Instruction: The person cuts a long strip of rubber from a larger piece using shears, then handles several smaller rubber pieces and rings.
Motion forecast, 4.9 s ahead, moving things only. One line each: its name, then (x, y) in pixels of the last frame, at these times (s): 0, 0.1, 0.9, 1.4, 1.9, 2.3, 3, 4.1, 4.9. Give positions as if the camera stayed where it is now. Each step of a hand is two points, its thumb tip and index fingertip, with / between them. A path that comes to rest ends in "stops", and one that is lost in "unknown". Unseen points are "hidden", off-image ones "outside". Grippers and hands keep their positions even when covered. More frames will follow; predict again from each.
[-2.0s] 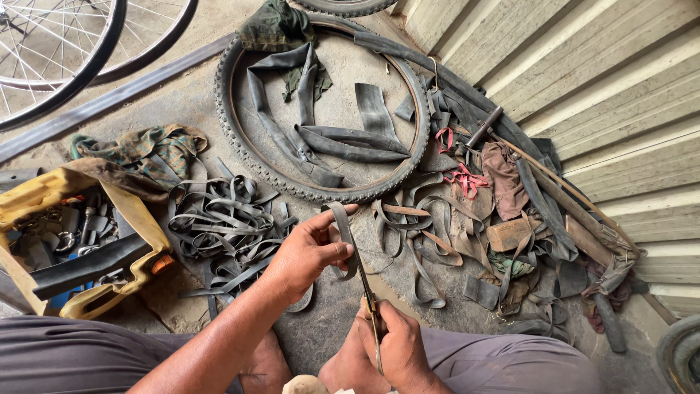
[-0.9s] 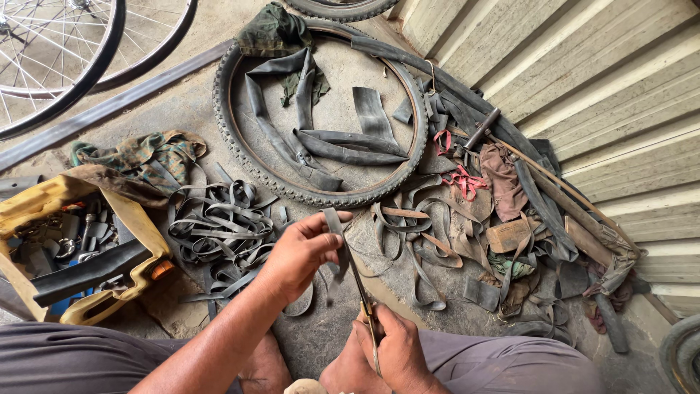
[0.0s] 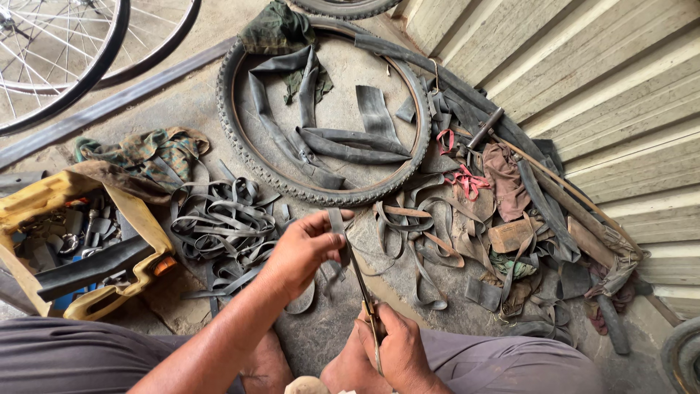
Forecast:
large brass-handled shears: (369, 309) (368, 309) (369, 307) (368, 306) (368, 306) (370, 302) (371, 302) (381, 287) (404, 267)
long narrow rubber strip: (339, 234) (340, 236) (340, 235) (344, 231) (338, 227) (346, 229) (348, 226) (346, 236) (318, 242)
left hand: (343, 241)/(352, 219) (343, 240)/(352, 218) (343, 240)/(353, 215) (350, 253)/(357, 218) (342, 236)/(349, 212) (351, 251)/(358, 222) (353, 253)/(360, 226) (350, 248)/(352, 239) (356, 266)/(353, 273)
right hand: (358, 325)/(368, 318) (357, 326)/(367, 318) (356, 323)/(370, 316) (355, 322)/(367, 312) (355, 323)/(367, 314) (357, 321)/(367, 311) (353, 322)/(368, 307) (363, 309)/(375, 309) (389, 290)/(401, 273)

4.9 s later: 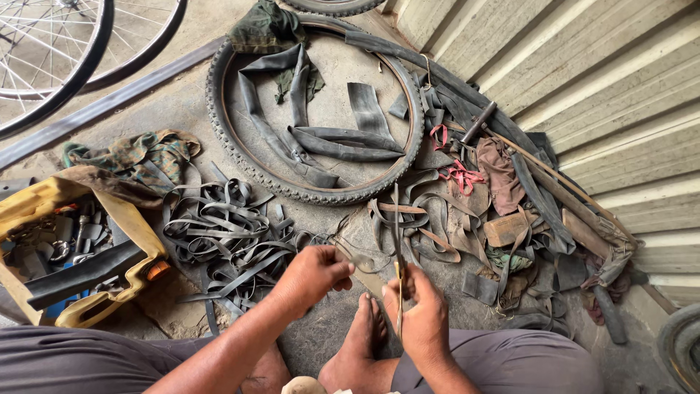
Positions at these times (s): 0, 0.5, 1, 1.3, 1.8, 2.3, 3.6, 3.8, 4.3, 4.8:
large brass-handled shears: (398, 266) (379, 263) (384, 263) (404, 249) (479, 241) (386, 272) (358, 287) stops
small black rubber patch: hidden hidden hidden (371, 286) (365, 283) (347, 247) (339, 252) stops
left hand: (351, 266)/(348, 274) (358, 287)/(355, 285) (362, 293)/(363, 289) (368, 294)/(365, 297) (358, 289)/(358, 295) (342, 252)/(343, 258) (335, 249)/(337, 258) stops
right hand: (384, 289)/(396, 271) (367, 285)/(377, 261) (372, 288)/(379, 268) (382, 284)/(387, 262) (456, 258)/(450, 244) (377, 294)/(378, 286) (347, 322)/(358, 307) (345, 323)/(359, 307) (345, 323)/(360, 310) (351, 322)/(361, 313)

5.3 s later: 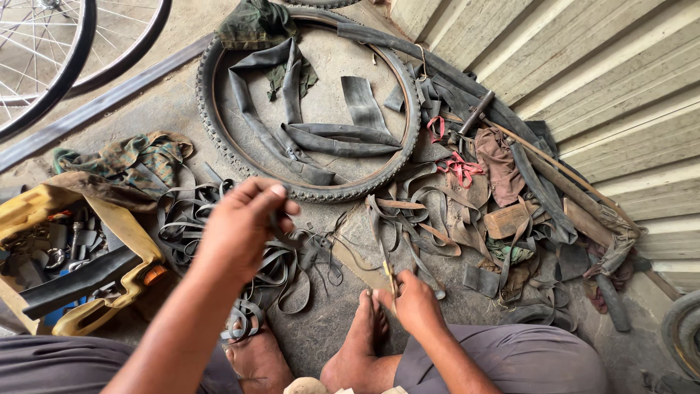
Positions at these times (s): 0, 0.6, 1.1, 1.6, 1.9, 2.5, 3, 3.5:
large brass-handled shears: (387, 269) (330, 313) (304, 319) stops
small black rubber patch: (277, 214) (158, 163) (176, 157) (210, 162) (215, 163) (220, 168) (238, 186) (242, 193)
thin rubber trimmings: (345, 239) (345, 239) (345, 239) (345, 239) (337, 222) (369, 249) (364, 272) (319, 274)
left hand: (279, 188)/(283, 193) (147, 146)/(151, 144) (168, 150)/(170, 149) (204, 159)/(208, 161) (209, 160)/(213, 162) (213, 164)/(219, 167) (238, 176)/(243, 180) (243, 191)/(250, 181)
right hand: (376, 292)/(393, 286) (331, 353)/(349, 312) (322, 338)/(328, 331) (321, 250)/(321, 225) (321, 246)/(323, 237) (365, 235)/(371, 232) (372, 274)/(367, 264) (323, 286)/(325, 275)

